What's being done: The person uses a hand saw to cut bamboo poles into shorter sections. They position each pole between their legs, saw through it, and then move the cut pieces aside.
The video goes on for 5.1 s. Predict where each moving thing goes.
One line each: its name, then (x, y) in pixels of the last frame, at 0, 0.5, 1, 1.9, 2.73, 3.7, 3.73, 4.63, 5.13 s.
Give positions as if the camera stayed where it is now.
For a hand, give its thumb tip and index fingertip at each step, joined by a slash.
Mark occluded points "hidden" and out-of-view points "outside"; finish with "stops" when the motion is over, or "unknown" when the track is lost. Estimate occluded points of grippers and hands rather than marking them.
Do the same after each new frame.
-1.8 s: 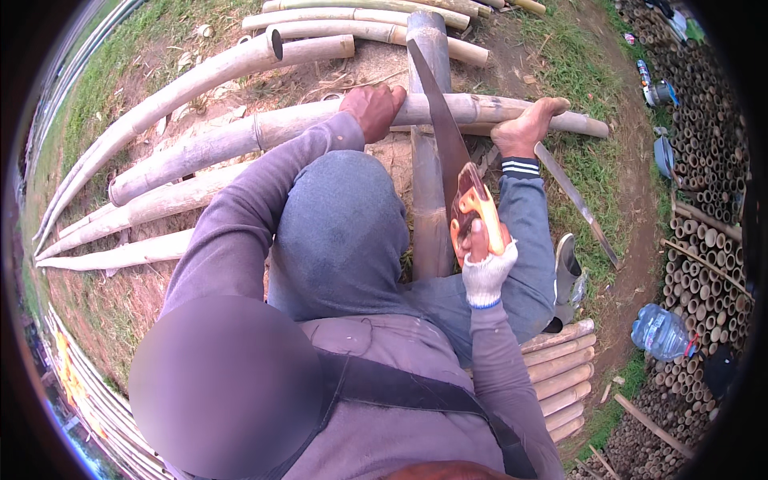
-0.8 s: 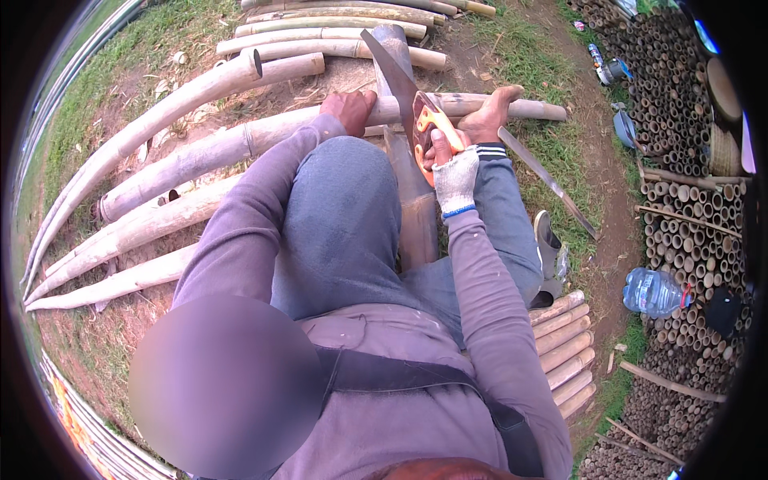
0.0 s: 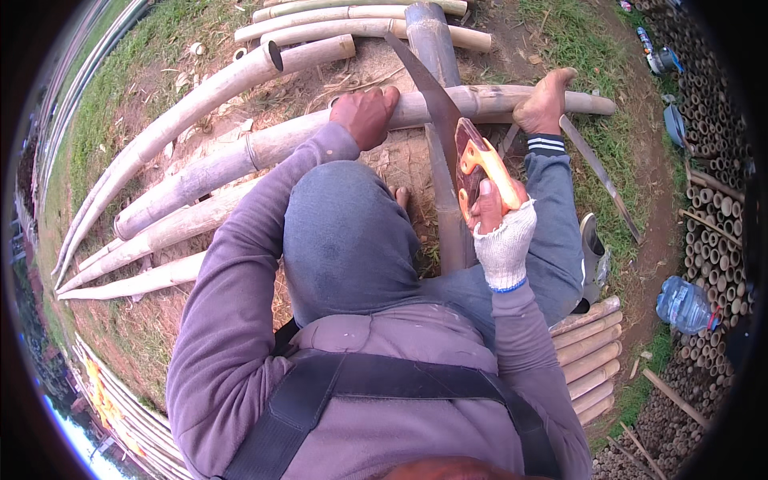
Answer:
hand saw with orange handle: (454, 132) (468, 181) (473, 209) (457, 173) (450, 107) (456, 177) (450, 149) (461, 197) (458, 191)
thick greyish bamboo pole: (276, 143) (271, 137) (268, 133) (259, 137) (267, 132) (261, 143) (265, 140) (262, 138) (258, 139)
right hand: (482, 185)/(484, 181) (503, 265)/(503, 264) (492, 281)/(491, 281) (472, 245)/(475, 242) (460, 167)/(469, 171) (476, 244)/(479, 238) (473, 211)/(478, 209) (477, 263)/(482, 255) (475, 258)/(479, 254)

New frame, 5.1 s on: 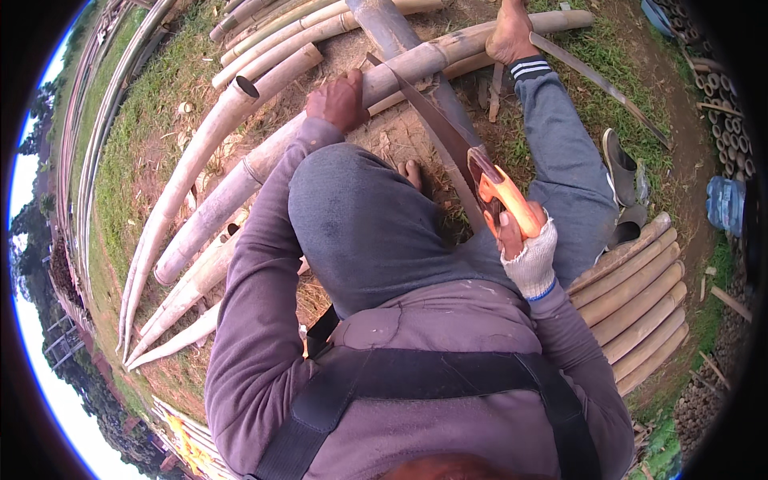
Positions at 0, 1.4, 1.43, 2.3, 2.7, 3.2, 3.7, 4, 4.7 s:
hand saw with orange handle: (456, 146) (398, 62) (404, 65) (429, 118) (447, 154) (438, 142) (437, 146) (384, 118) (414, 171)
thick greyish bamboo pole: (262, 161) (270, 151) (268, 150) (265, 164) (268, 187) (265, 188) (360, 104) (359, 112) (272, 118)
short pale bamboo section: hidden hidden hidden hidden (484, 39) (484, 39) (484, 39) (484, 39) (526, 22)
left hand: (361, 108)/(353, 84) (369, 105)/(361, 80) (368, 105)/(360, 80) (367, 114)/(354, 86) (365, 119)/(352, 91) (366, 120)/(353, 88) (357, 133)/(342, 99) (364, 131)/(348, 96) (416, 94)/(395, 64)
right hand: (495, 208)/(499, 203) (429, 93)/(446, 95) (435, 101)/(451, 103) (465, 168)/(476, 163) (482, 211)/(494, 206) (469, 191)/(481, 186) (464, 212)/(480, 207) (435, 208)/(433, 185) (439, 190)/(439, 170)

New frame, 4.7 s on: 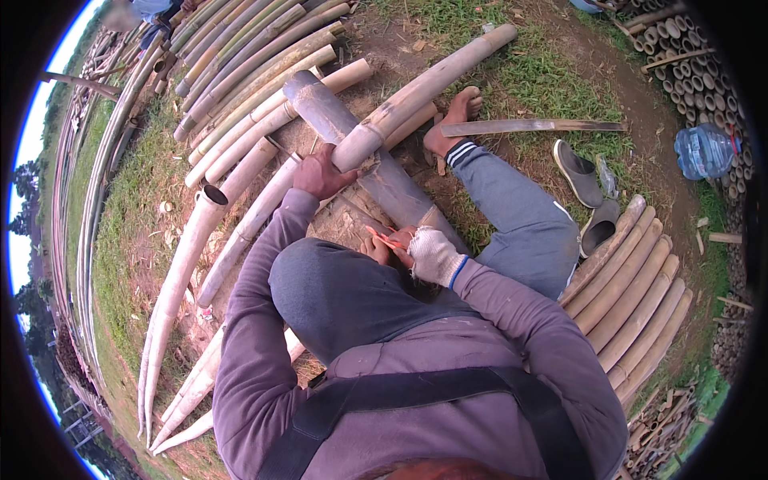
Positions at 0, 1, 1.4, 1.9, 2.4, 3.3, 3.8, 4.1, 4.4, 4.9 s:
hand saw with orange handle: (382, 238) (368, 211) stops
thick greyish bamboo pole: (248, 228) (248, 228) (248, 228) (248, 228) (248, 228) (231, 239) (136, 292) (122, 212) (325, 91) (399, 91)
short pale bamboo section: (422, 90) (661, 321) (654, 405) (641, 377) hidden hidden hidden hidden hidden hidden
left hand: (358, 174)/(334, 149) (384, 232)/(394, 200) (364, 202)/(370, 175) (348, 181)/(347, 153) (307, 238)/(297, 229) (270, 217)/(260, 197) (137, 259)/(106, 264) (46, 299)/(39, 253) (258, 187)/(236, 136) (334, 166)/(320, 152)
right hand: (402, 256)/(398, 238) (673, 317)/(677, 302) (597, 433)/(607, 442) (590, 427)/(592, 429) (636, 270)/(643, 262) (562, 215)/(570, 204) (554, 211)/(564, 199) (413, 238)/(400, 204) (400, 46)/(374, 56) (480, 110)/(498, 118)

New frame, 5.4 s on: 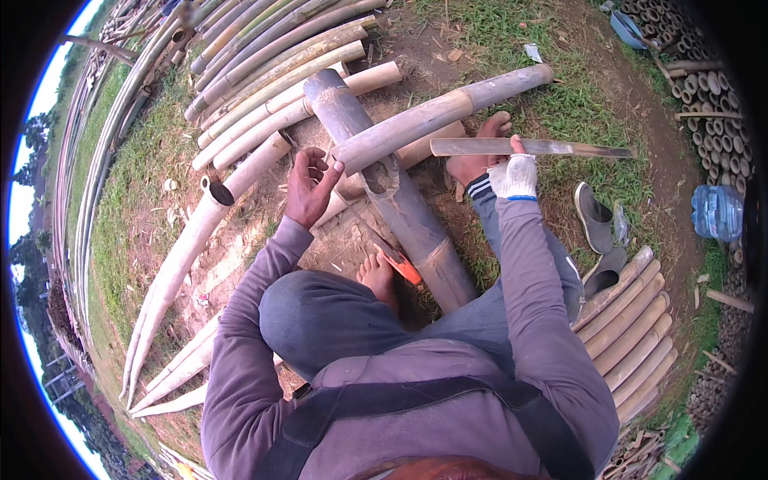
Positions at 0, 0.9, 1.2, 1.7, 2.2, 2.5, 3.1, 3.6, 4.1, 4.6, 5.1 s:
thick greyish bamboo pole: (444, 109) (441, 112) (434, 114) (415, 113) (351, 137) (340, 121) (314, 66) (307, 87) (285, 97) stops
flat bamboo measuring strip: (536, 146) (435, 152) (467, 148) (554, 172) (565, 172) stops
left hand: (342, 168)/(325, 158) (333, 173)/(329, 162) (351, 159)/(339, 143) (353, 151)/(335, 134) (245, 179)/(248, 157) (207, 163)/(215, 143) (210, 149)/(208, 141) (240, 128)/(231, 118) (239, 159)/(230, 158) (249, 159)/(238, 157) (248, 159)/(238, 155)
right hand: (515, 138)/(511, 138) (399, 148)/(404, 156) (445, 146)/(446, 156) (560, 149)/(582, 162) (572, 110)/(565, 117) (540, 89)/(535, 96) (436, 20)/(437, 17) (418, 44)/(418, 39) (407, 64)/(407, 51) (408, 60)/(408, 53) (418, 67)/(410, 57)

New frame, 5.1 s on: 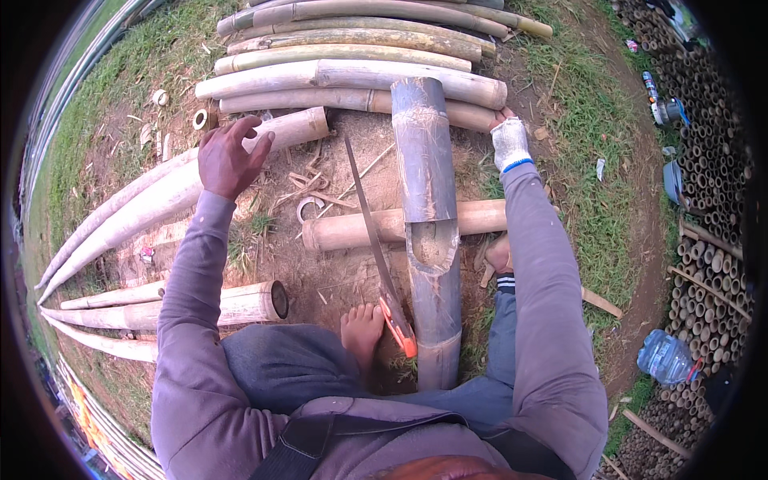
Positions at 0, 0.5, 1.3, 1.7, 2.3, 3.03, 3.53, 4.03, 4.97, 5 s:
left hand: (269, 135)/(257, 122) (260, 142)/(248, 128) (435, 250)/(433, 233) (355, 284)/(365, 273) (326, 310)/(339, 295) (376, 398)/(392, 341) (375, 321)/(398, 284) outside (241, 380)/(247, 347) (240, 367)/(245, 338)
right hand: (492, 119)/(489, 104) (483, 118)/(482, 108) (571, 311)/(570, 309) (527, 333)/(545, 330) (500, 322)/(532, 300) (504, 323)/(527, 308) (501, 316)/(525, 306) (502, 308)/(523, 301) (514, 309)/(539, 293) (515, 309)/(540, 292)

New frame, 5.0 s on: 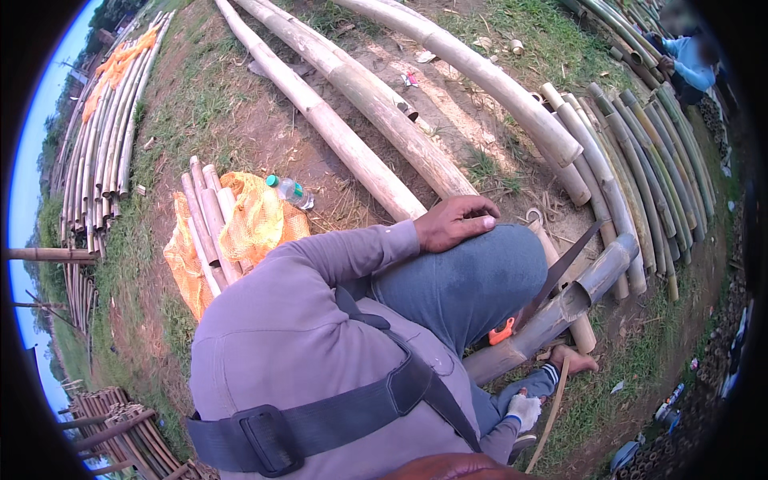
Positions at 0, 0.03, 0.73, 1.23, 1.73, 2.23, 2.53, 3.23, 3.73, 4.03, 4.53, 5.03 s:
slender tan bamboo pole: (354, 66) (354, 66) (351, 40) (351, 38) (359, 37) (375, 58) (598, 215) (619, 358) (613, 359) (601, 356) (595, 320) (605, 329)
left hand: (491, 221)/(495, 215) (492, 216)/(493, 210) (411, 105)/(409, 102) (410, 98)/(410, 100) (444, 107)/(446, 106) (496, 167)/(500, 163) (624, 260)/(632, 249) (471, 185)/(503, 162) (534, 274)/(562, 248) (482, 206)/(519, 187) (526, 246)/(548, 227) (545, 246)/(569, 225)
right hand: (524, 390)/(540, 399) (524, 391)/(541, 399) (516, 392)/(540, 401) (522, 391)/(541, 400) (526, 389)/(549, 394) (560, 336)/(577, 334) (551, 248)/(574, 227) (644, 413)/(643, 405) (584, 299)/(571, 286) (597, 351)/(589, 343) (573, 368)/(573, 376) (528, 383)/(539, 388)

